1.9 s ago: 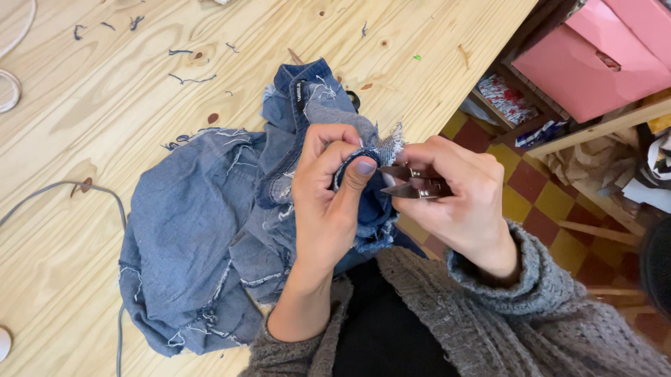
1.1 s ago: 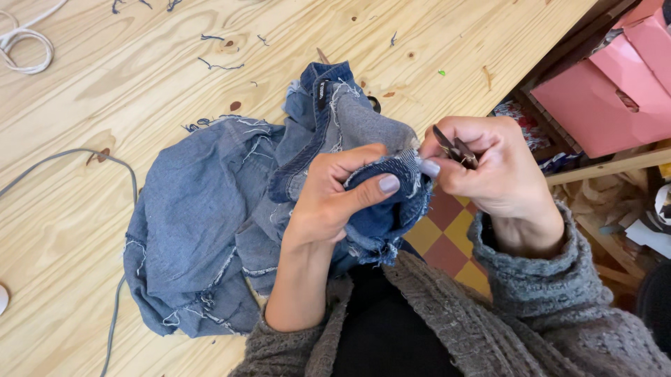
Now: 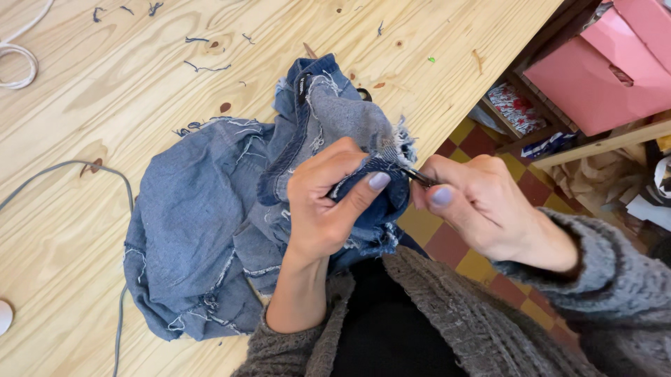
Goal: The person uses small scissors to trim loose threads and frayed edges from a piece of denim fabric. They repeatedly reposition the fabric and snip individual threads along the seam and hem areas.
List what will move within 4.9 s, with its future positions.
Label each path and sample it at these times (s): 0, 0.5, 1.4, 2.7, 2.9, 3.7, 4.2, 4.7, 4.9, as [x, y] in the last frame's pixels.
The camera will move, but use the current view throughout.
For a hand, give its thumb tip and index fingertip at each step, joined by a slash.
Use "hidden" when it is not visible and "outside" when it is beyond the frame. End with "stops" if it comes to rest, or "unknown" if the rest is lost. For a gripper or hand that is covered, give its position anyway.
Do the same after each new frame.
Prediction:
frayed blue denim garment: [267, 195] [264, 199] [271, 197] [267, 200] [264, 207] [268, 216] [269, 218] [263, 222] [255, 224]
small metal thread snips: [425, 179] [420, 179] [426, 193] [449, 188] [471, 171] [452, 164] [457, 170] [422, 267] [379, 298]
left hand: [384, 173]/[381, 182] [390, 179]/[395, 181] [388, 190]/[389, 189] [391, 178]/[389, 186] [383, 186]/[371, 197] [405, 225]/[390, 233] [400, 206]/[389, 211] [349, 202]/[362, 192] [327, 203]/[328, 200]
right hand: [435, 193]/[422, 207] [420, 185]/[440, 208] [440, 187]/[433, 227] [429, 209]/[455, 205] [442, 194]/[452, 190] [414, 173]/[411, 178] [428, 189]/[423, 179] [395, 217]/[401, 222] [358, 251]/[359, 260]

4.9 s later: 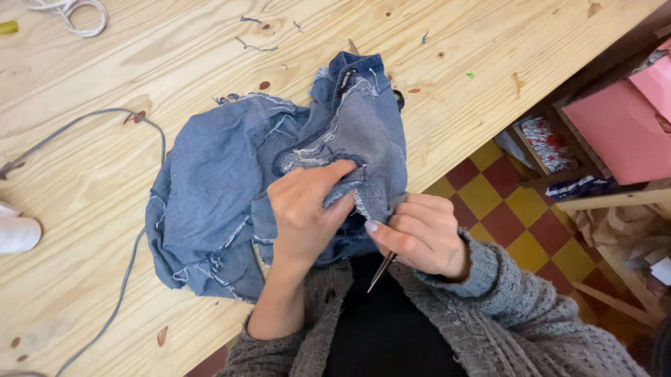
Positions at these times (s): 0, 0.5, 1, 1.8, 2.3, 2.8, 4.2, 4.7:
frayed blue denim garment: [281, 176] [249, 191] [235, 233] [302, 184] [334, 157] [328, 144] [347, 159] [511, 195]
small metal thread snips: [384, 268] [405, 133] [246, 91] [347, 120] [304, 66] outside outside [554, 139]
left hand: [351, 171]/[352, 167] [270, 185]/[288, 178] [87, 178]/[93, 158] [187, 162]/[193, 120] [293, 181]/[259, 171] [320, 211]/[298, 199] [491, 178]/[448, 169] [544, 189]/[490, 193]
right hand: [372, 220]/[371, 230] [378, 122]/[356, 115] [209, 110]/[204, 109] [295, 111]/[307, 100] [280, 67]/[285, 99] outside outside [554, 125]/[529, 156]

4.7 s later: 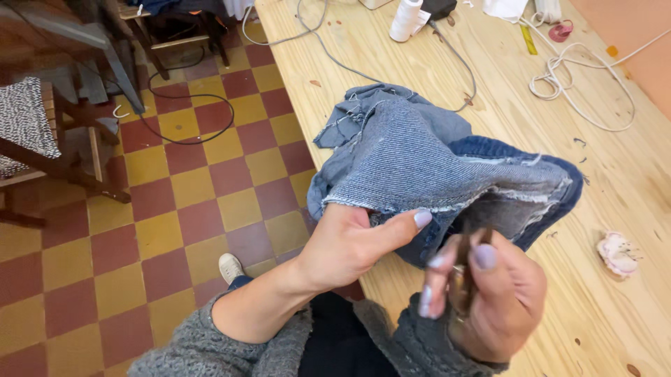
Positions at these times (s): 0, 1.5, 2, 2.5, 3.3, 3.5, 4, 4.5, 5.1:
frayed blue denim garment: [430, 173] [436, 151] [438, 152] [437, 152] [435, 155] [434, 155] [436, 156] [429, 155] [429, 141]
small metal thread snips: [461, 274] [459, 245] [457, 245] [457, 246] [450, 239] [450, 240] [453, 242] [470, 220] [449, 202]
left hand: [428, 208]/[432, 160] [431, 188]/[432, 199] [430, 186]/[437, 187] [432, 184]/[430, 197] [421, 182]/[428, 176] [420, 182]/[425, 182] [429, 191]/[426, 200] [419, 184]/[422, 158] [420, 155]/[391, 180]
right hand: [480, 252]/[443, 262] [470, 214]/[430, 230] [469, 215]/[428, 231] [471, 214]/[428, 232] [461, 206]/[422, 226] [461, 210]/[423, 228] [465, 210]/[424, 232] [496, 209]/[455, 203] [423, 183]/[430, 189]

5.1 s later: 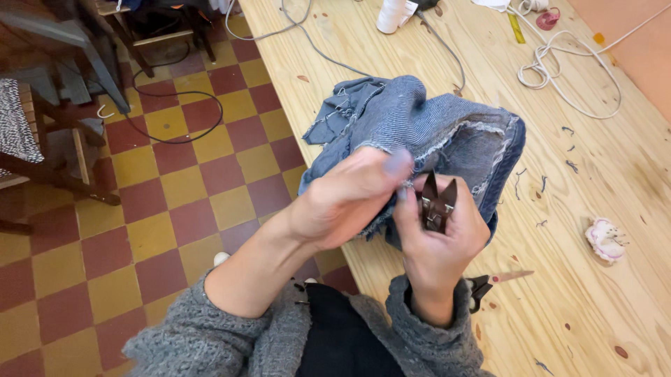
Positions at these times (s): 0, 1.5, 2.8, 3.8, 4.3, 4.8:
frayed blue denim garment: [414, 147] [419, 165] [399, 166] [401, 170] stops
small metal thread snips: [436, 205] [495, 250] [498, 280] [497, 282] [494, 278] [476, 255]
left hand: [403, 165]/[376, 189] [438, 203]/[424, 219] [427, 232]/[388, 193] [434, 233]/[389, 195] [432, 234]/[391, 200] [442, 234]/[388, 201]
right hand: [410, 186]/[418, 192] [461, 204]/[479, 193] [486, 262]/[456, 263] [485, 258]/[454, 262] [481, 261]/[457, 263] [481, 256]/[462, 258]

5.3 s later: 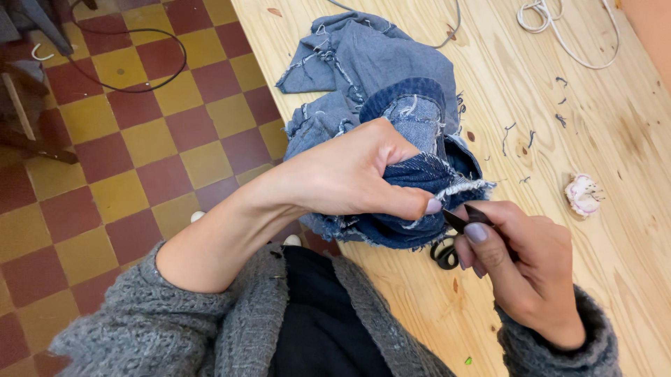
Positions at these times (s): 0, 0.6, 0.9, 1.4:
left hand: [435, 206]/[372, 165] [434, 208]/[373, 179] stops
right hand: [477, 227]/[457, 218] [477, 231]/[457, 231] [482, 229]/[463, 238] [481, 230]/[458, 238]

